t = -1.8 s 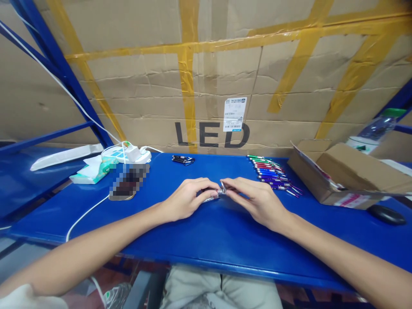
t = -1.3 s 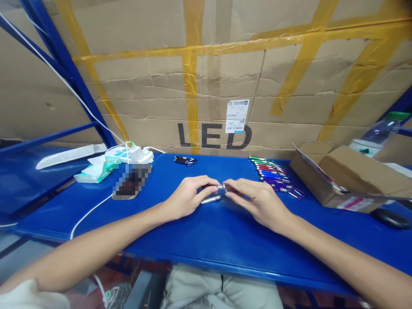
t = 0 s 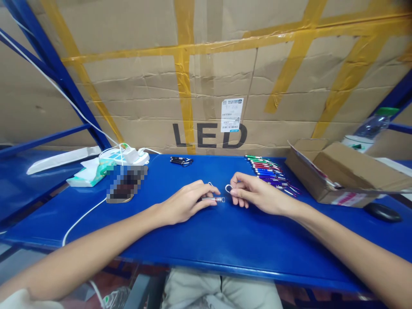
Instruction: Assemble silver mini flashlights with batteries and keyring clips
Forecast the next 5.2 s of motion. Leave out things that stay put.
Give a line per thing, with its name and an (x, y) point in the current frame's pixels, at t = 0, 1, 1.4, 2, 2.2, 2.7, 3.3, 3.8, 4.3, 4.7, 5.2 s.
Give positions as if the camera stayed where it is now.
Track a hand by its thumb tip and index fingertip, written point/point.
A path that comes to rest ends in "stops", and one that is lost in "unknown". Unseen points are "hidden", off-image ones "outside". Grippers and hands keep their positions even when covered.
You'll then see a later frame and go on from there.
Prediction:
silver mini flashlight: (214, 199) (214, 199) (214, 200) (215, 199) (215, 199) (215, 201) (214, 199) (206, 191) (202, 195) stops
silver keyring clip: (230, 189) (224, 193) (224, 197) (225, 195) (225, 195) (224, 196) (223, 198) (223, 189) (219, 194) (218, 193) (216, 200)
left hand: (217, 202)/(220, 195) (216, 200)/(222, 200) (218, 202)/(220, 207) (217, 200)/(220, 205) (218, 199)/(219, 206) (220, 200)/(219, 207) (217, 196)/(219, 203) (212, 193)/(216, 190) (210, 195)/(207, 193) (207, 197)/(206, 194) (208, 196)/(210, 194)
right hand: (228, 190)/(234, 192) (222, 190)/(225, 201) (221, 190)/(229, 208) (221, 186)/(228, 203) (220, 189)/(226, 207) (221, 191)/(222, 207) (220, 192)/(223, 209) (226, 184)/(226, 188) (223, 193)/(226, 196) (225, 189)/(228, 195) (217, 207)/(208, 187)

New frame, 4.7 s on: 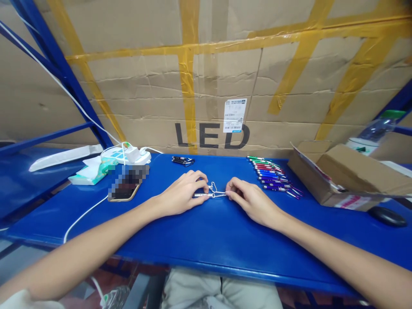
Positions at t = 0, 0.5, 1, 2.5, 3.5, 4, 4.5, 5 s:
silver mini flashlight with clip: (206, 190) (206, 191) (208, 192) (210, 194) (215, 198) (216, 198) (213, 198) (208, 194)
silver mini flashlight: (203, 195) (204, 194) (206, 194) (209, 197) (213, 200) (214, 200) (211, 200) (206, 197)
left hand: (209, 197)/(208, 194) (210, 196)/(212, 195) (210, 198)/(212, 194) (211, 200)/(217, 194) (219, 207)/(224, 201) (217, 204)/(219, 201) (213, 200)/(214, 198) (213, 201)/(215, 195)
right hand: (227, 190)/(230, 196) (218, 208)/(210, 187) (224, 194)/(224, 196) (227, 190)/(224, 196) (225, 188)/(225, 193) (225, 190)/(224, 191) (221, 194)/(224, 195) (225, 194)/(228, 197)

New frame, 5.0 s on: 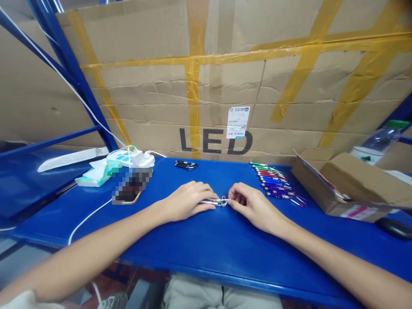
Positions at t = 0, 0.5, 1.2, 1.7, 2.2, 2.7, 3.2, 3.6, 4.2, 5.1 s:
silver mini flashlight with clip: (211, 200) (210, 198) (196, 181) (205, 194) (189, 176) (184, 169) stops
silver mini flashlight: (209, 203) (207, 201) (193, 183) (203, 196) (187, 179) (183, 171) stops
silver keyring clip: (223, 203) (221, 203) (200, 187) (209, 203) (196, 181) (187, 174) hidden hidden hidden (190, 175)
purple mini flashlight: (276, 191) (276, 191) (276, 191) (276, 191) (276, 191) (276, 191) (276, 191) (273, 189) (261, 187) (249, 187)
purple mini flashlight: (277, 195) (277, 195) (277, 195) (277, 195) (277, 195) (277, 195) (277, 195) (275, 193) (266, 194) (254, 196)
left hand: (215, 207)/(218, 201) (213, 205)/(214, 201) (197, 184)/(198, 183) (209, 200)/(208, 196) (189, 179)/(189, 177) (184, 171)/(185, 168) (203, 179)/(194, 185) (208, 183)/(196, 189) (210, 185)/(208, 188) (210, 193)/(211, 188)
right hand: (228, 200)/(231, 203) (226, 203)/(220, 203) (233, 194)/(233, 197) (224, 207)/(221, 192) (222, 209)/(219, 194) (232, 198)/(231, 198) (292, 191)/(276, 187) (285, 192)/(276, 186) (274, 194)/(263, 187) (261, 196)/(260, 198)

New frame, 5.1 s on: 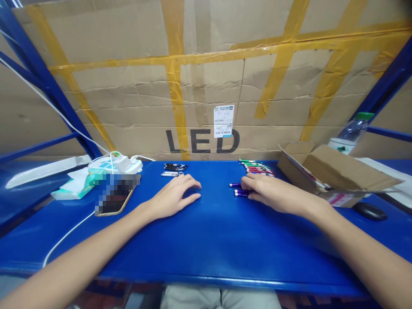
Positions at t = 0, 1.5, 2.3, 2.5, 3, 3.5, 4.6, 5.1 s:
purple mini flashlight: (237, 185) (234, 187) (233, 185) (233, 184) (233, 185) (243, 187) (246, 189) (250, 189)
purple mini flashlight: (242, 194) (236, 192) (235, 190) (235, 189) (235, 189) (245, 192) (248, 193) (252, 194)
left hand: (200, 195)/(201, 190) (201, 199)/(203, 193) (202, 209)/(207, 188) (200, 203)/(207, 189) (199, 201)/(207, 190) stops
right hand: (250, 193)/(249, 195) (238, 190)/(234, 186) (239, 189)/(240, 188) (239, 189)/(241, 190) (239, 188)/(235, 185) (252, 190)/(249, 188) (254, 192)/(252, 192) (257, 194)/(260, 193)

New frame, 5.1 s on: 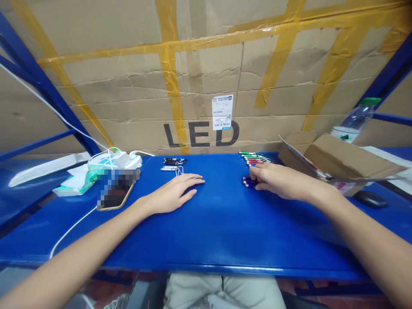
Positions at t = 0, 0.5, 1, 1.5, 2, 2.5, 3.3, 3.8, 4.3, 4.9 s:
purple mini flashlight: (249, 180) (251, 181) (247, 185) (234, 187) (235, 189) (228, 189) (221, 190) stops
purple mini flashlight: (252, 185) (252, 185) (248, 189) (237, 192) (236, 193) (229, 193) (223, 194) stops
right hand: (257, 186)/(259, 184) (258, 184)/(262, 183) (255, 187)/(259, 188) (240, 190)/(242, 189) (241, 192)/(243, 191) (233, 193)/(233, 188) (227, 193)/(224, 192) (228, 190)/(225, 190) (229, 190)/(227, 192) (228, 190)/(230, 195)

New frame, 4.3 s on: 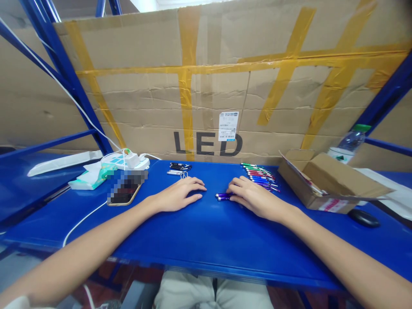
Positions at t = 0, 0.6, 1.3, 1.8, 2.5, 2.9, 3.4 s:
right hand: (230, 197)/(228, 198) (229, 196)/(231, 202) (228, 197)/(234, 204) (229, 192)/(228, 194) (227, 198)/(228, 198) (226, 196)/(226, 201) (224, 200)/(224, 194)

